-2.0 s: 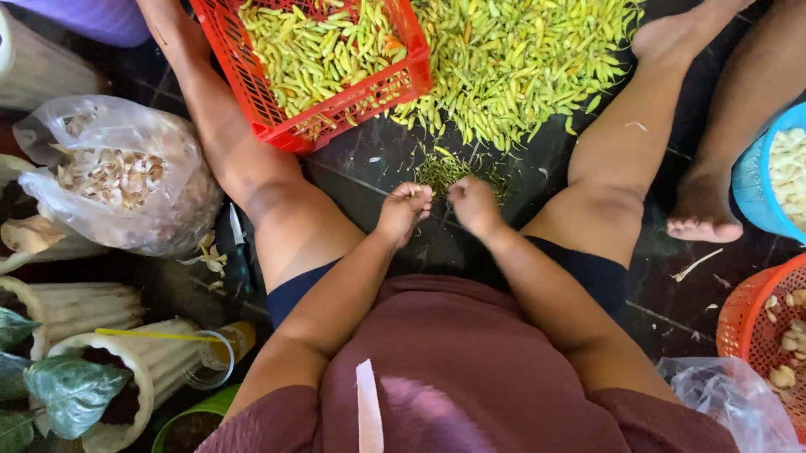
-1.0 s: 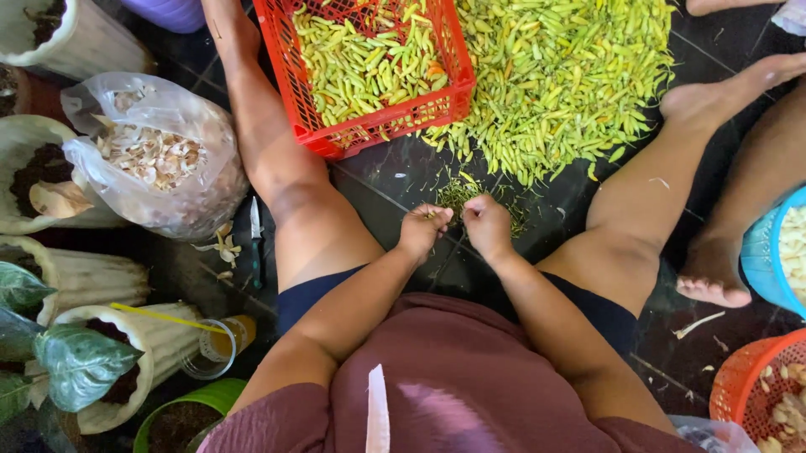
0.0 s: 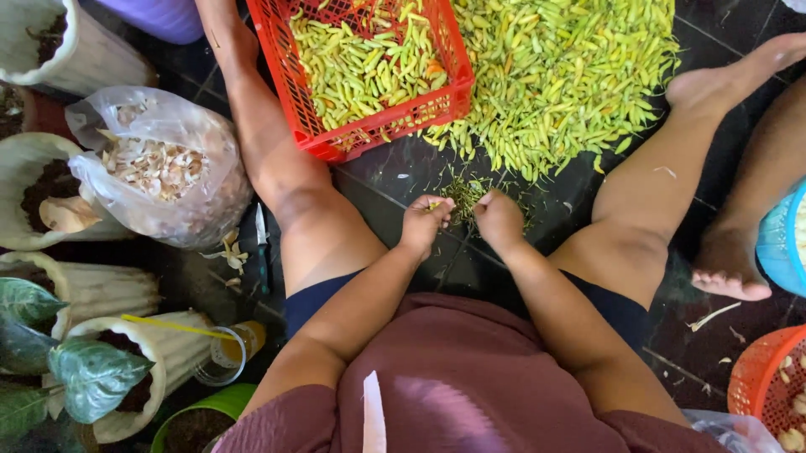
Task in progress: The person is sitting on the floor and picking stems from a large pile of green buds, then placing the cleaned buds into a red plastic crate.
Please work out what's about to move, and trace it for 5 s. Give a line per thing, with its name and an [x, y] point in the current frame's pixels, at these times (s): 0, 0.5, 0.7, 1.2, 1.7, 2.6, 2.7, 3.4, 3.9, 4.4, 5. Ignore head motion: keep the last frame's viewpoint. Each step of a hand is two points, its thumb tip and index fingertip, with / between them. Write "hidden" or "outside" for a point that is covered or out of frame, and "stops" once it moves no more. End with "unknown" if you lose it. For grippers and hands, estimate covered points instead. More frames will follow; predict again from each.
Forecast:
handful of green chilies: [436, 208] [438, 206] [444, 206] [444, 224] hidden hidden hidden hidden hidden hidden hidden
handful of green chilies: hidden hidden hidden hidden hidden [452, 202] [456, 210] [455, 217] [460, 223] [454, 231] [456, 235]
left hand: [451, 201]/[448, 202] [453, 203]/[449, 202] [457, 207]/[452, 205] [455, 218]/[455, 219] [424, 43]/outside [461, 201]/[460, 196] [457, 198]/[459, 199] [459, 207]/[457, 209] [461, 235]/[457, 240] [452, 234]/[453, 237] [452, 242]/[453, 242]
right hand: [478, 205]/[481, 207] [467, 197]/[469, 192] [459, 208]/[454, 203] [471, 205]/[467, 202] [528, 141]/[526, 124] [458, 213]/[462, 198] [464, 209]/[470, 195] [461, 222]/[457, 218] [463, 228]/[462, 222] [459, 222]/[466, 228] [463, 228]/[467, 231]

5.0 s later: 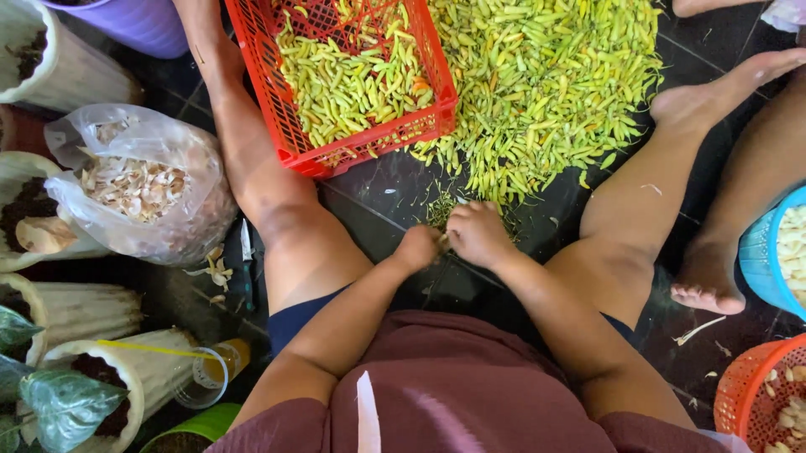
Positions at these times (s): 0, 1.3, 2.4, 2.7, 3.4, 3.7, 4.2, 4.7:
handful of green chilies: [443, 238] [451, 225] [437, 224] [435, 221] [433, 206] hidden hidden hidden
left hand: [440, 244]/[441, 245] [452, 225]/[452, 219] [451, 225]/[453, 223] [448, 220]/[453, 213] [447, 210]/[446, 205] [386, 94]/[333, 41] [430, 198]/[435, 204] [449, 214]/[443, 208]
right hand: [449, 231]/[453, 233] [465, 214]/[465, 216] [468, 212]/[466, 216] [493, 184]/[507, 182] [473, 201]/[472, 203] [508, 184]/[513, 183] [482, 174]/[485, 171] [484, 185]/[491, 182]

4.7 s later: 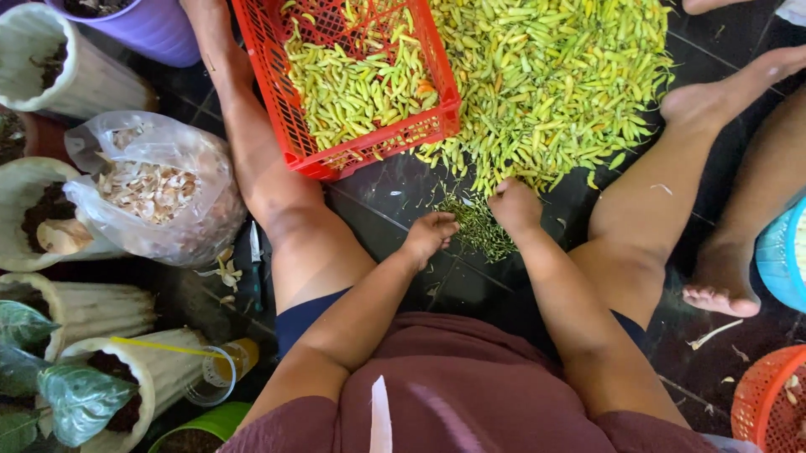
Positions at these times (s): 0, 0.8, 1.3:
left hand: [459, 225]/[453, 219] [453, 221]/[460, 217] [445, 209]/[450, 214]
right hand: [493, 196]/[501, 193] [536, 182]/[545, 176] [457, 234]/[457, 237]

